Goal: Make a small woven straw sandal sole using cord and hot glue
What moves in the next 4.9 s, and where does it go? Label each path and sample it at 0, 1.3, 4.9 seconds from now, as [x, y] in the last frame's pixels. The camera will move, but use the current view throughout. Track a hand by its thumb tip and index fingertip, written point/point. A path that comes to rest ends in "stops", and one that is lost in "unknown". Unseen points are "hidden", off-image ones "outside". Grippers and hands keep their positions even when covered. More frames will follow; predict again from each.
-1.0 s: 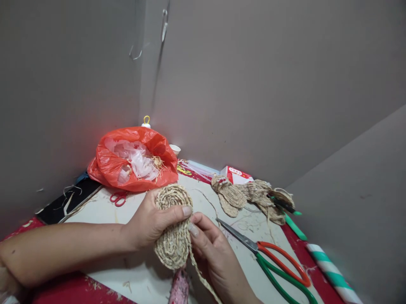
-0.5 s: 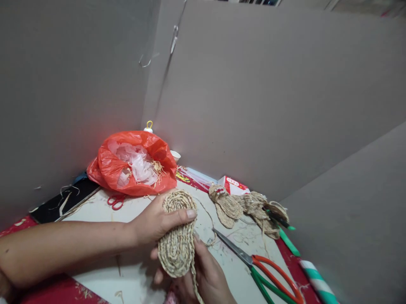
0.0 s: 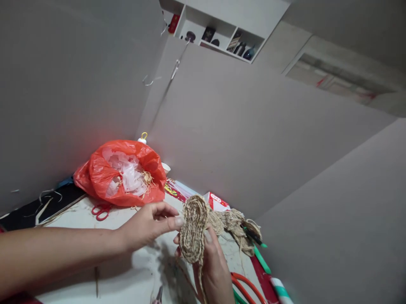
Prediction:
woven straw sole with trailing cord: [193, 229] [183, 220] [188, 211]
left hand: [184, 221]/[180, 217] [181, 219]/[190, 210] [192, 212]/[188, 209]
right hand: [208, 234]/[192, 220] [202, 259]/[218, 232] unknown

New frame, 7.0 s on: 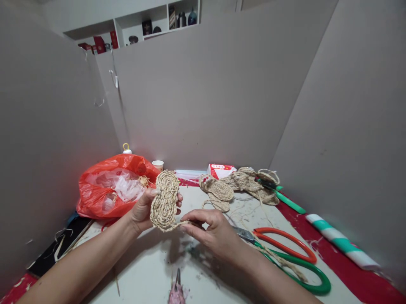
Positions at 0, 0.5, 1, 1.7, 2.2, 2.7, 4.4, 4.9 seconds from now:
woven straw sole with trailing cord: [166, 201] [167, 206] [170, 211] [177, 220] [184, 223] [175, 213] [181, 219] [183, 225]
left hand: [160, 193]/[176, 192] [161, 197]/[179, 198] [166, 201]/[184, 205] [174, 214]/[189, 215] [185, 227]/[192, 222] [174, 209]/[184, 214] [179, 214]/[193, 217] [182, 220]/[195, 221]
right hand: [182, 226]/[179, 230] [186, 225]/[183, 224] [189, 223]/[191, 226] [194, 220]/[199, 219] [195, 216]/[200, 216] [195, 218]/[192, 225] [199, 222]/[196, 228] [199, 219]/[201, 221]

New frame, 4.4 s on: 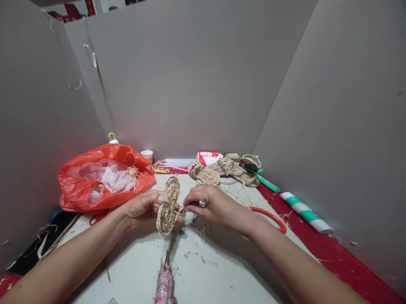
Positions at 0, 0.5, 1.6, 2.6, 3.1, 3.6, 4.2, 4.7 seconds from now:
woven straw sole with trailing cord: [168, 206] [170, 212] [177, 224] [173, 205] [164, 195] [165, 202] [159, 188] [155, 181]
left hand: [166, 201]/[180, 204] [169, 207]/[182, 207] [178, 230]/[180, 212] [172, 218]/[174, 207] [168, 205]/[165, 189] [168, 203]/[165, 192] [164, 189]/[157, 181] [155, 175]/[151, 179]
right hand: [186, 207]/[183, 213] [186, 205]/[188, 207] [198, 199]/[192, 202] [190, 200]/[187, 204] [173, 206]/[178, 198] [173, 212]/[173, 196] [170, 213]/[165, 197] [177, 207]/[168, 195]

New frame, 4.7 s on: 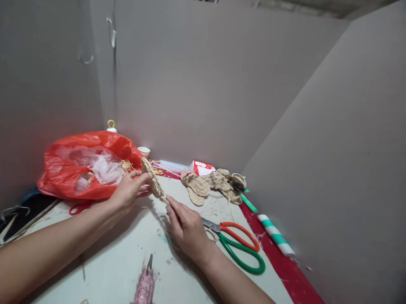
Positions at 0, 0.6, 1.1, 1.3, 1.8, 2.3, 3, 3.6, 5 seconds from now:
woven straw sole with trailing cord: [153, 180] [141, 169] [156, 192] [156, 196] [162, 198] [171, 187] [160, 190] [172, 198] [188, 212]
left hand: [155, 174]/[148, 176] [142, 162]/[140, 166] [157, 184]/[161, 186] [158, 182]/[159, 183] [166, 189]/[159, 185] [146, 166]/[151, 171] [160, 183]/[163, 196] [167, 189]/[168, 202] [170, 208]/[169, 217]
right hand: [170, 210]/[163, 197] [198, 188]/[197, 181] [208, 185]/[207, 177] [223, 181]/[225, 181] [163, 215]/[167, 208] [175, 202]/[173, 212] [165, 205]/[162, 214] [183, 198]/[183, 205] [203, 239]/[181, 197]

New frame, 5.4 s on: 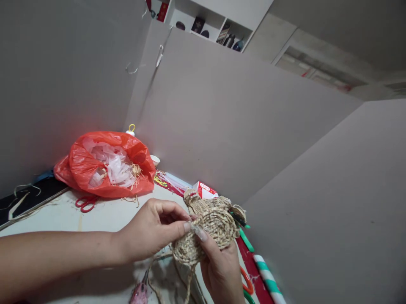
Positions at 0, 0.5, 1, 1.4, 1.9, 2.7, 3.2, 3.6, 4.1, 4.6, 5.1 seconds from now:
woven straw sole with trailing cord: [204, 236] [201, 238] [200, 229] [200, 228] [204, 229] [200, 231] [196, 238] [195, 237] [199, 231] [197, 225] [195, 213]
left hand: [193, 229]/[192, 231] [189, 230]/[187, 237] [185, 222]/[184, 231] [185, 219]/[190, 221] [176, 202]/[184, 200] [189, 223]/[185, 225] [189, 231]/[179, 232] [193, 237]/[177, 234] [194, 230]/[181, 229] [190, 225]/[180, 224] [191, 213]/[179, 212]
right hand: [197, 230]/[193, 220] [191, 232]/[188, 232] [198, 232]/[189, 233] [192, 228]/[183, 227] [198, 229]/[190, 225] [193, 231]/[186, 234] [190, 238]/[184, 249] [186, 237]/[180, 254] [196, 233]/[196, 257] [198, 235]/[185, 232] [204, 222]/[204, 217]

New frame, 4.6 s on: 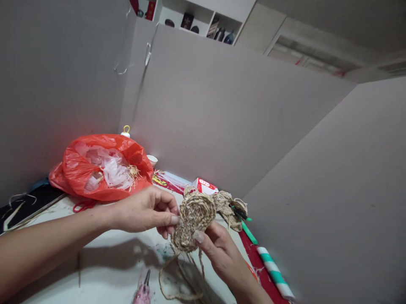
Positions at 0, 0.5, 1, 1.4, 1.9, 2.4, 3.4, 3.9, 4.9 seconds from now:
woven straw sole with trailing cord: [193, 222] [190, 210] [190, 213] [186, 219] [194, 211] [189, 215] [184, 215] [179, 216] [178, 201]
left hand: [185, 223]/[175, 222] [184, 210]/[174, 210] [183, 215]/[173, 216] [185, 219]/[177, 222] [181, 210]/[180, 215] [184, 221]/[176, 232] [187, 222]/[176, 232] [186, 222]/[172, 229] [179, 201]/[175, 207]
right hand: [194, 232]/[182, 230] [201, 219]/[201, 213] [195, 221]/[197, 219] [184, 231]/[188, 232] [203, 217]/[202, 215] [194, 217]/[195, 223] [189, 221]/[193, 239] [183, 220]/[183, 235] [212, 216]/[188, 198]

